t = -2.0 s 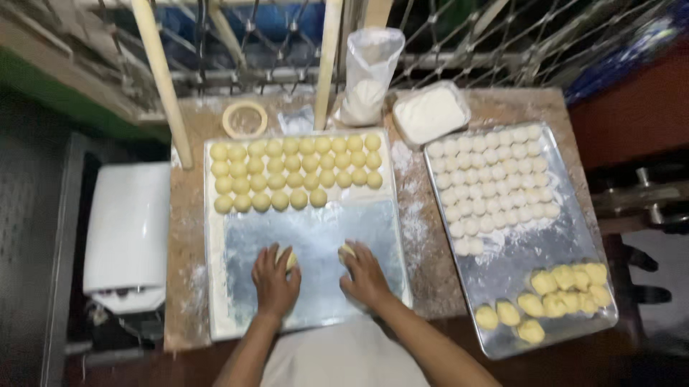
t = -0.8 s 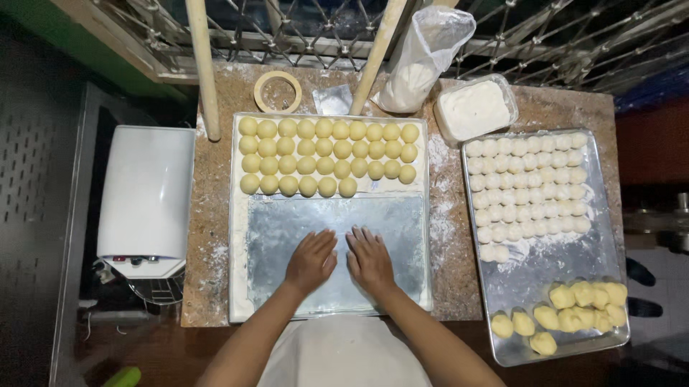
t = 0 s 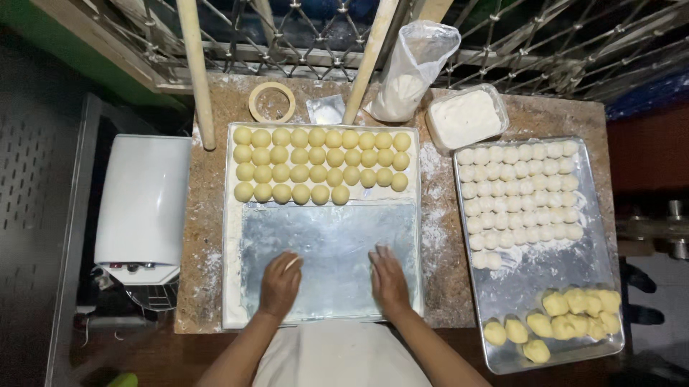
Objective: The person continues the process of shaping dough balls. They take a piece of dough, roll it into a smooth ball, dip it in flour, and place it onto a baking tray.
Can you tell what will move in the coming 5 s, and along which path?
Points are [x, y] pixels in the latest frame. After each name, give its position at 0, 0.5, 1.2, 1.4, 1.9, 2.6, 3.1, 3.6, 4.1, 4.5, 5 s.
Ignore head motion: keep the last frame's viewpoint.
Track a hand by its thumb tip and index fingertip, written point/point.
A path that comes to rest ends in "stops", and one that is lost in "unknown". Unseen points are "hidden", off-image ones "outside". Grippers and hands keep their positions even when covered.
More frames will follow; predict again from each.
yellow dough ball: [290, 264] [302, 271] [288, 244] [303, 274] [317, 260] [308, 268] [316, 240] [288, 255] [312, 267] [310, 249] [301, 247]
yellow dough ball: [382, 261] [374, 268] [384, 241] [378, 271] [357, 261] [369, 267] [375, 254] [374, 253] [374, 253] [367, 255] [349, 255]
left hand: [299, 267]/[302, 261] [317, 274]/[317, 266] [306, 241]/[304, 234] [320, 273]/[319, 271] [333, 260]/[331, 259] [327, 268]/[322, 269] [334, 239]/[330, 240] [305, 254]/[301, 253] [329, 262]/[325, 262] [332, 255]/[327, 247] [297, 244]/[294, 226]
right hand: [373, 269]/[369, 252] [364, 272]/[361, 261] [364, 239]/[373, 242] [359, 266]/[365, 269] [337, 260]/[347, 263] [350, 265]/[355, 266] [356, 261]/[377, 236] [357, 259]/[382, 233] [357, 256]/[381, 231] [344, 262]/[360, 244] [330, 254]/[339, 255]

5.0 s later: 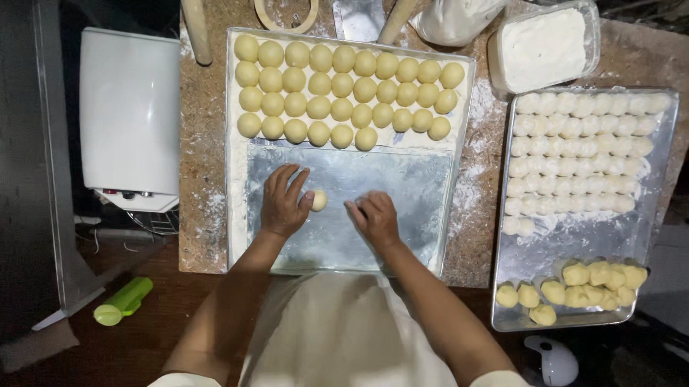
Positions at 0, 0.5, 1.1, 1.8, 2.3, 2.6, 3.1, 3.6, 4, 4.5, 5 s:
yellow dough ball: [317, 200] [317, 200] [317, 200] [337, 206] [322, 203] stops
yellow dough ball: [368, 207] [398, 198] [379, 209] [391, 218] [368, 208] [391, 216] [386, 216] [378, 223] [379, 220] [406, 230] [434, 224]
left hand: [311, 192]/[308, 170] [314, 194]/[305, 173] [318, 187]/[308, 168] [355, 207]/[351, 206] [317, 186]/[310, 171] [305, 194]/[301, 175] [311, 191]/[303, 173] [311, 191]/[302, 173] [306, 188]/[296, 171] [415, 248]/[415, 226] [375, 240]/[373, 213]
right hand: [347, 204]/[356, 205] [377, 191]/[385, 193] [362, 214]/[370, 200] [396, 232]/[418, 208] [349, 207]/[355, 202] [374, 222]/[378, 221] [368, 215]/[372, 212] [370, 230]/[375, 215] [377, 232]/[373, 216] [415, 227]/[401, 225] [426, 239]/[441, 215]

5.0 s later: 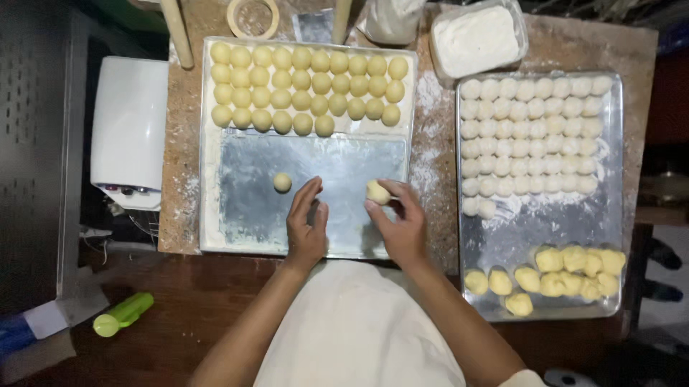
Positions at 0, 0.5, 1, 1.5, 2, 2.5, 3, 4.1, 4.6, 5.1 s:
yellow dough ball: [378, 191] [343, 187] [360, 199] [342, 215] [338, 227] [345, 217] [353, 221] [364, 220] [404, 148] [458, 64]
left hand: [320, 203]/[320, 180] [306, 202]/[303, 186] [367, 214]/[359, 185] [361, 225]/[350, 179] [332, 198]/[340, 181] [358, 209]/[363, 195] [357, 207]/[363, 193] [370, 230]/[383, 195] [368, 198]/[345, 157] [353, 196]/[343, 169]
right hand: [368, 202]/[381, 181] [337, 205]/[333, 184] [368, 194]/[353, 184] [353, 211]/[357, 191] [341, 218]/[338, 211] [353, 217]/[353, 206] [357, 218]/[359, 205] [364, 213]/[361, 205] [412, 146]/[406, 142] [454, 58]/[458, 57]

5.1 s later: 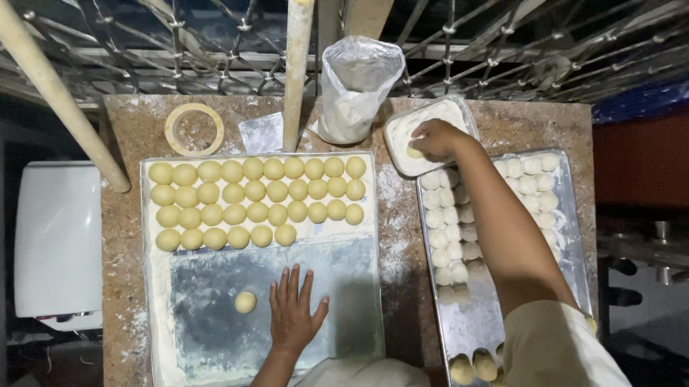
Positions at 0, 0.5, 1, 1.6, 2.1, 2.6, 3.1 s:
yellow dough ball: [245, 302] [245, 302] [245, 302] [245, 302] [245, 302] [252, 294] [345, 297]
yellow dough ball: [415, 151] [421, 148] [415, 141] [512, 232] [484, 285] [481, 293] [481, 293]
left hand: [325, 297]/[311, 272] [326, 298]/[313, 275] [326, 297]/[313, 273] [325, 293]/[312, 269] [305, 298]/[296, 274] [254, 298]/[250, 280] [359, 344]/[339, 301]
right hand: [410, 143]/[414, 139] [411, 154]/[412, 145] [410, 153]/[410, 140] [495, 226]/[509, 218] [487, 280]/[496, 266] [486, 293]/[514, 294] [336, 301]/[339, 273]

